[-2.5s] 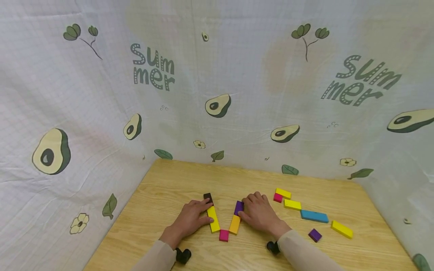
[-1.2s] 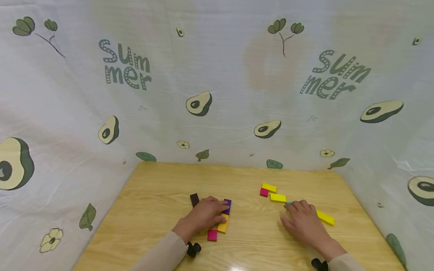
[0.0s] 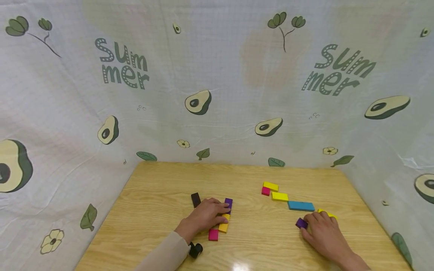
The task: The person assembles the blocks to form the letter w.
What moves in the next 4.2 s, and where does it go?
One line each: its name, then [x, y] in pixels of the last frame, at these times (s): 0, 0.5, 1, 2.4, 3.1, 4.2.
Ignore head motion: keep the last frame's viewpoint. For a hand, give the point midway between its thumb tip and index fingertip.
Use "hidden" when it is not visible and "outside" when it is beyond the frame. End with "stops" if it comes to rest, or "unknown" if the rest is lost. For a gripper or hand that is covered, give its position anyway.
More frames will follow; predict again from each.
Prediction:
small purple square block: [302, 223] [278, 215] [255, 204] [236, 197] stops
right hand: [306, 230] [282, 220] [259, 207] [239, 200] stops

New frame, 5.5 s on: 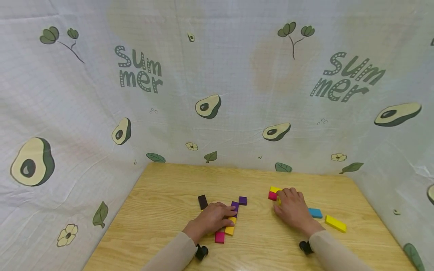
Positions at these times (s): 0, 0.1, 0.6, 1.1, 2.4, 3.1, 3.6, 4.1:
yellow rectangular block: [279, 201] [279, 201] [286, 202] [285, 203] [278, 211] [254, 212] stops
right hand: [279, 203] [283, 203] [294, 205] [293, 208] [281, 214] [257, 215] stops

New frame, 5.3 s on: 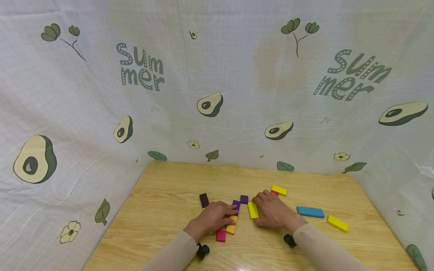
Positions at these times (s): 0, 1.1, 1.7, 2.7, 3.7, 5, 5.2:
right hand: [255, 214] [267, 200] [285, 191] [288, 195] [290, 200] [289, 198] [290, 196]

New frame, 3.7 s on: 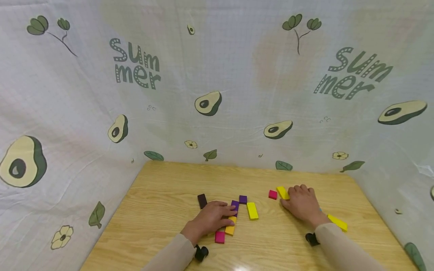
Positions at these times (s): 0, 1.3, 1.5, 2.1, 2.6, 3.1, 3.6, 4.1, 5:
yellow rectangular block: [283, 193] [284, 193] [284, 192] [285, 196] [274, 211] [266, 227] [266, 229] [260, 229] [257, 227]
right hand: [290, 200] [288, 197] [289, 195] [289, 199] [278, 216] [270, 232] [269, 233] [263, 233] [261, 233]

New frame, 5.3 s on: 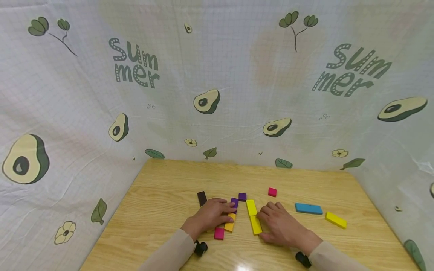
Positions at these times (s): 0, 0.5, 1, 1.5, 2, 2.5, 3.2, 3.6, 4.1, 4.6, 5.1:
small pink square block: [272, 192] [272, 192] [272, 192] [272, 192] [272, 192] [272, 192] [274, 193] [276, 196] [276, 204] [274, 225] [270, 235]
left hand: [237, 218] [238, 218] [251, 221] [260, 227] stops
right hand: [260, 230] [261, 230] [271, 216] [277, 209] [278, 203] [279, 195] [280, 197] [282, 199] [283, 208] [280, 229] [275, 239]

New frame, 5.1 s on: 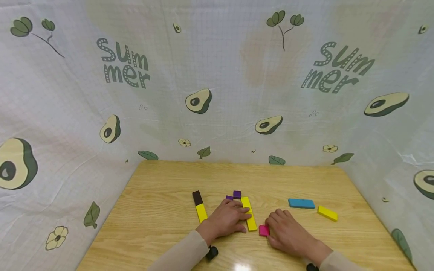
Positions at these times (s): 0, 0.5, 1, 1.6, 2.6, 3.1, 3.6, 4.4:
long blue block: [302, 203] [302, 203] [302, 203] [302, 203] [292, 203] [293, 208] [300, 208] [302, 207]
right hand: [269, 234] [268, 237] [267, 238] [267, 239] [293, 206] [293, 212] [306, 211] [308, 216]

